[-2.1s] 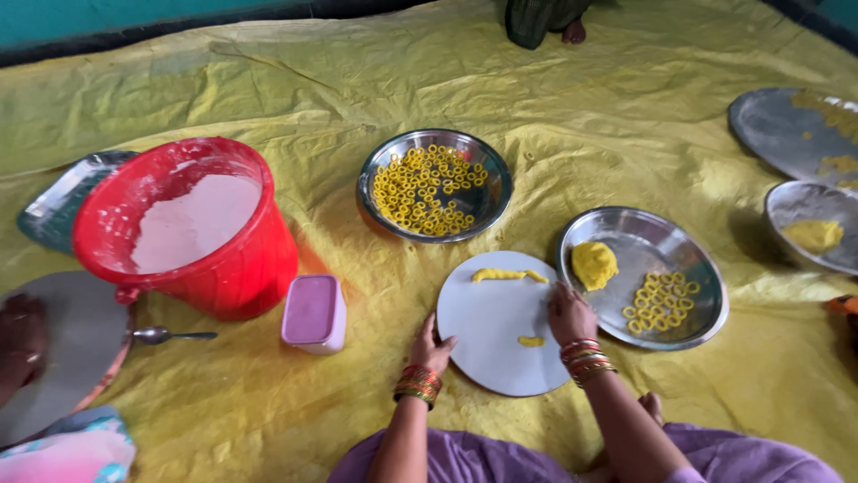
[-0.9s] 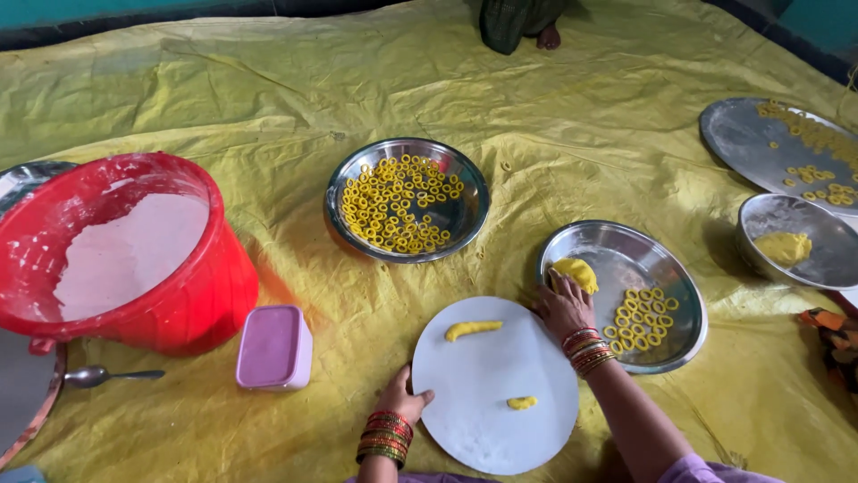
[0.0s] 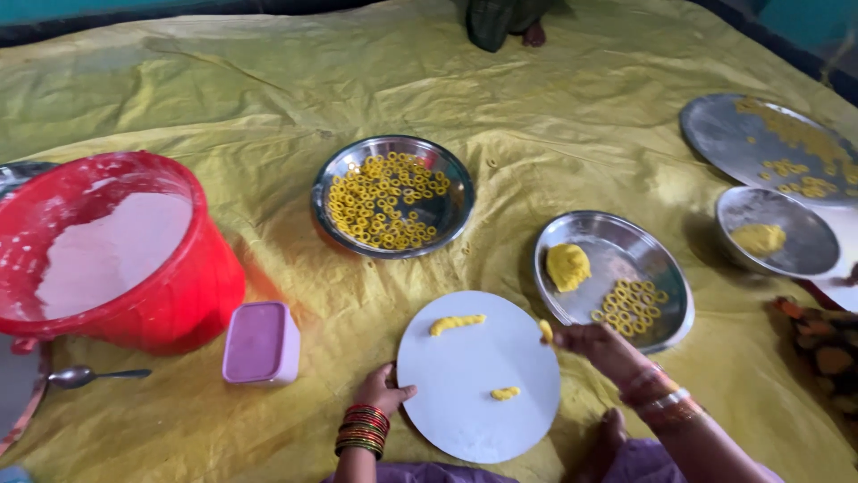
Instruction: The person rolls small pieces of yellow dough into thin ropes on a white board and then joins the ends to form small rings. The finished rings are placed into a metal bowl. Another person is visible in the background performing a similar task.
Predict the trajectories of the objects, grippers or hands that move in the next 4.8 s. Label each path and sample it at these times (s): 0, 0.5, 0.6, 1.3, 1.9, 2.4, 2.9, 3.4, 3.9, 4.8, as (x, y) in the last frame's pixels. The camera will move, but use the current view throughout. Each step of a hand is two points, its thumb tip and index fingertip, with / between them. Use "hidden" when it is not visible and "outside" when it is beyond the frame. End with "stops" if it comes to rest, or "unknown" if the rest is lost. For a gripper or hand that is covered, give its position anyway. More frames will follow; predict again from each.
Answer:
short yellow dough strip: (546, 330) outside outside (550, 476) (541, 474) (540, 470) (539, 466) (534, 464) (535, 467) (522, 448)
left hand: (415, 389)/(397, 365) (423, 374)/(402, 345) (480, 421)/(464, 392) (541, 468)/(542, 454) (533, 458)/(532, 445) (534, 456)/(532, 445) (525, 453)/(527, 443) (519, 449)/(522, 439) (520, 449)/(524, 439) (506, 432)/(501, 432)
right hand: (561, 340)/(551, 341) outside outside (560, 465)/(544, 478) (569, 479)/(558, 453) outside/(552, 475) (556, 469)/(550, 470) (552, 470)/(546, 466) (558, 463)/(549, 467) (559, 480)/(553, 464)

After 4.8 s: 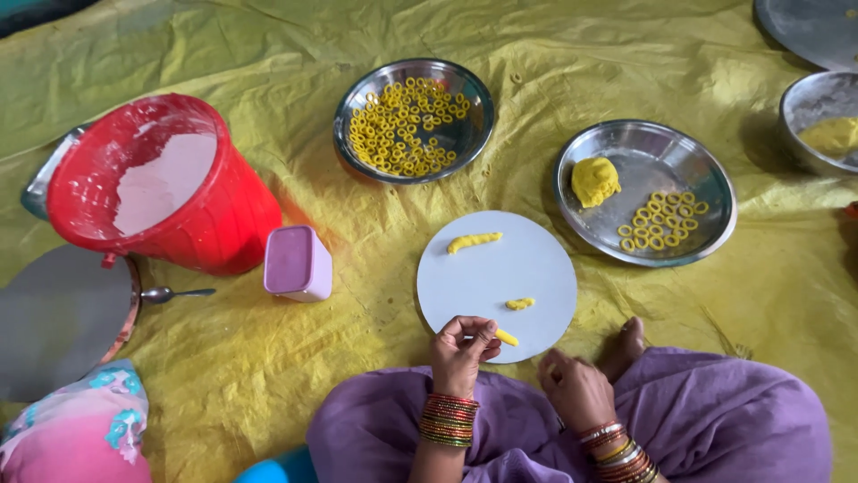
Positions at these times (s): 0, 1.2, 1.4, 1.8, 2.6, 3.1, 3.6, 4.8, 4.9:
short yellow dough strip: (505, 337) (469, 239) (467, 239) hidden hidden hidden hidden hidden hidden
left hand: (492, 323)/(489, 325) (460, 250)/(463, 233) (462, 251)/(462, 238) (468, 250)/(465, 225) (503, 235)/(467, 202) (461, 249)/(439, 234) (422, 278)/(409, 260) (428, 286)/(414, 272) (428, 287)/(415, 274)
right hand: (547, 370)/(543, 357) (521, 371)/(510, 361) (517, 373)/(507, 361) (515, 372)/(507, 359) (519, 371)/(509, 353) (531, 363)/(526, 348) (483, 292)/(520, 245) (452, 321)/(488, 280) (456, 308)/(494, 270)

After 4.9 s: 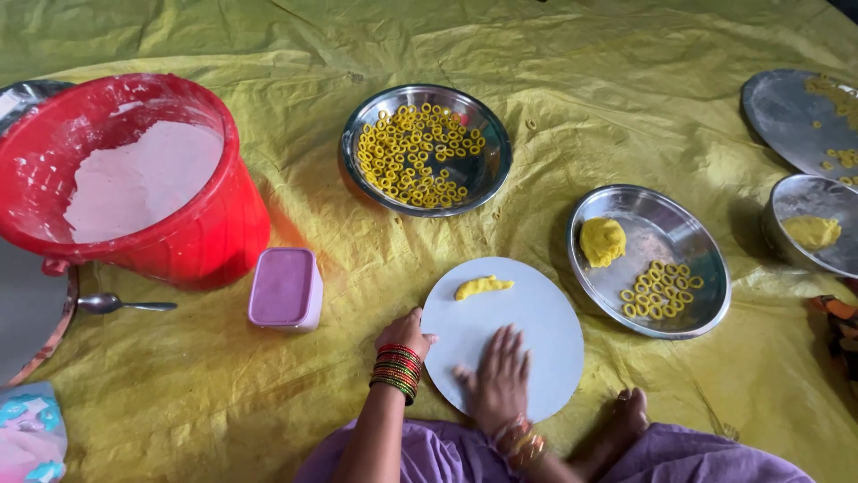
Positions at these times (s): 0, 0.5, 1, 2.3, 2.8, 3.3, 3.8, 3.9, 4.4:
small yellow dough piece: hidden (496, 386) (540, 321) (520, 350) (526, 334) (531, 319) (534, 318) (525, 339) (548, 322)
right hand: (463, 362)/(506, 325) (448, 379)/(485, 337) (506, 318)/(553, 294) (473, 382)/(519, 341) (480, 323)/(524, 290) (485, 323)/(527, 291) (487, 316)/(533, 286) (470, 344)/(513, 308) (517, 310)/(561, 284)

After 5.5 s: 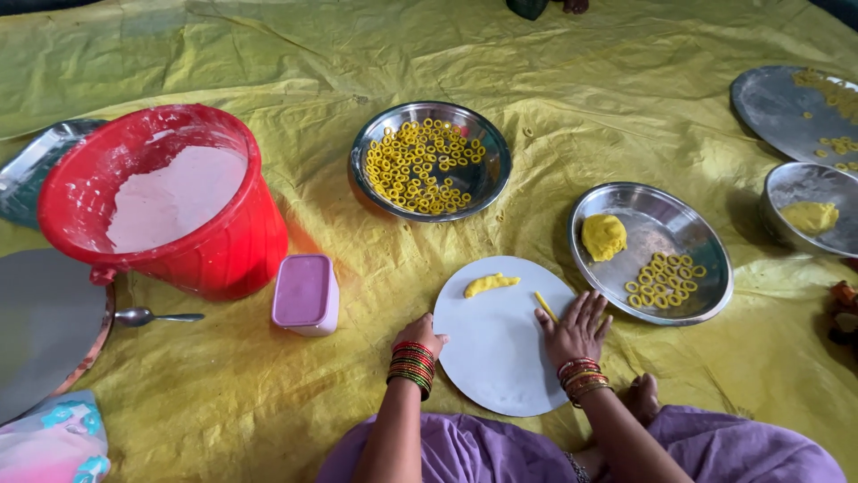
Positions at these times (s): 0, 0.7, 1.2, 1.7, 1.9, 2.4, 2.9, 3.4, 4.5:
small yellow dough piece: (556, 321) (545, 334) (515, 332) (507, 336) (519, 353) (519, 323) (519, 334) (520, 365) (528, 334)
right hand: (533, 312)/(581, 289) (517, 346)/(560, 319) (493, 335)/(500, 323) (532, 334)/(529, 321) (566, 367)/(568, 345) (488, 339)/(520, 295) (492, 355)/(523, 312) (501, 405)/(534, 354) (517, 356)/(551, 316)

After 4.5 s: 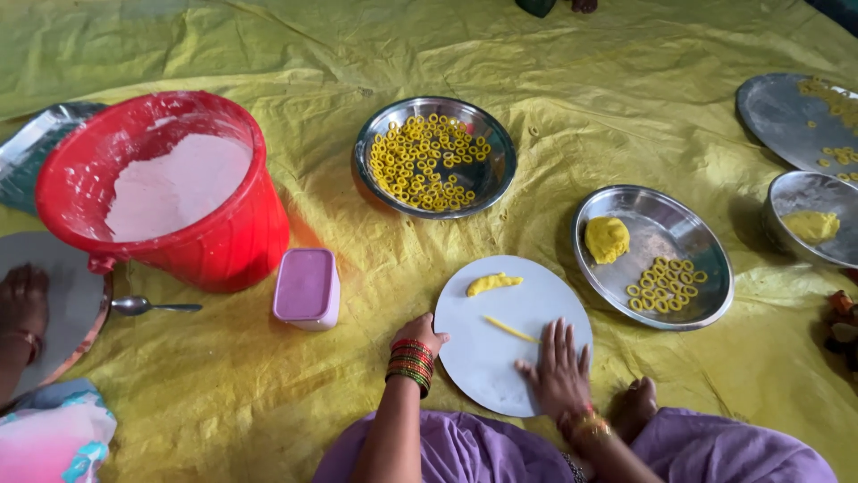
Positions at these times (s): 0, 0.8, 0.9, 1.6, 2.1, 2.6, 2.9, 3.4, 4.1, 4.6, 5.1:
small yellow dough piece: (528, 338) (525, 352) (520, 367) (524, 366) (524, 369) (523, 362) (528, 344) (527, 352) (525, 332) (522, 335) (517, 334)
right hand: (517, 360)/(552, 321) (458, 344)/(496, 307) (448, 381)/(481, 336) (465, 365)/(495, 321) (474, 398)/(501, 346) (472, 382)/(505, 336) (480, 349)/(512, 307) (457, 368)/(489, 323) (462, 337)/(496, 298) (452, 349)/(483, 307) (475, 334)/(505, 296)

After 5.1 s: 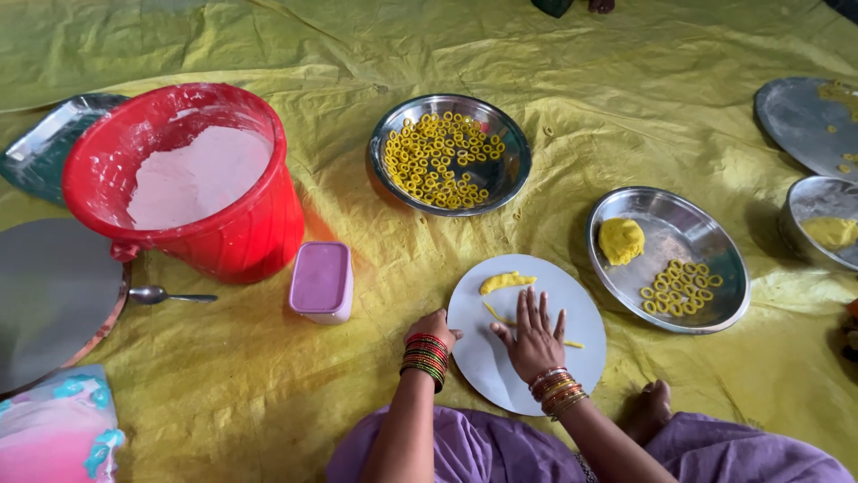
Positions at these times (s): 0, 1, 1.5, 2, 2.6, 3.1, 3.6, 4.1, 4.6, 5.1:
small yellow dough piece: (530, 333) (535, 328) (533, 342) (534, 348) (538, 343) (540, 334) (544, 330) (551, 331) (546, 349) (537, 349)
left hand: (462, 333)/(445, 323) (461, 334)/(444, 323) (460, 333)/(443, 323) (460, 334)/(443, 323) (460, 334)/(443, 324) (460, 331)/(443, 324) (457, 333)/(441, 326) (502, 343)/(496, 314) (520, 357)/(521, 341) (564, 374)/(564, 382)
right hand: (488, 332)/(518, 294) (497, 342)/(530, 306) (497, 360)/(532, 321) (499, 376)/(536, 338) (534, 381)/(572, 345) (537, 374)/(576, 339) (543, 363)/(583, 335) (549, 363)/(591, 334) (613, 356)/(619, 337) (587, 374)/(594, 369)

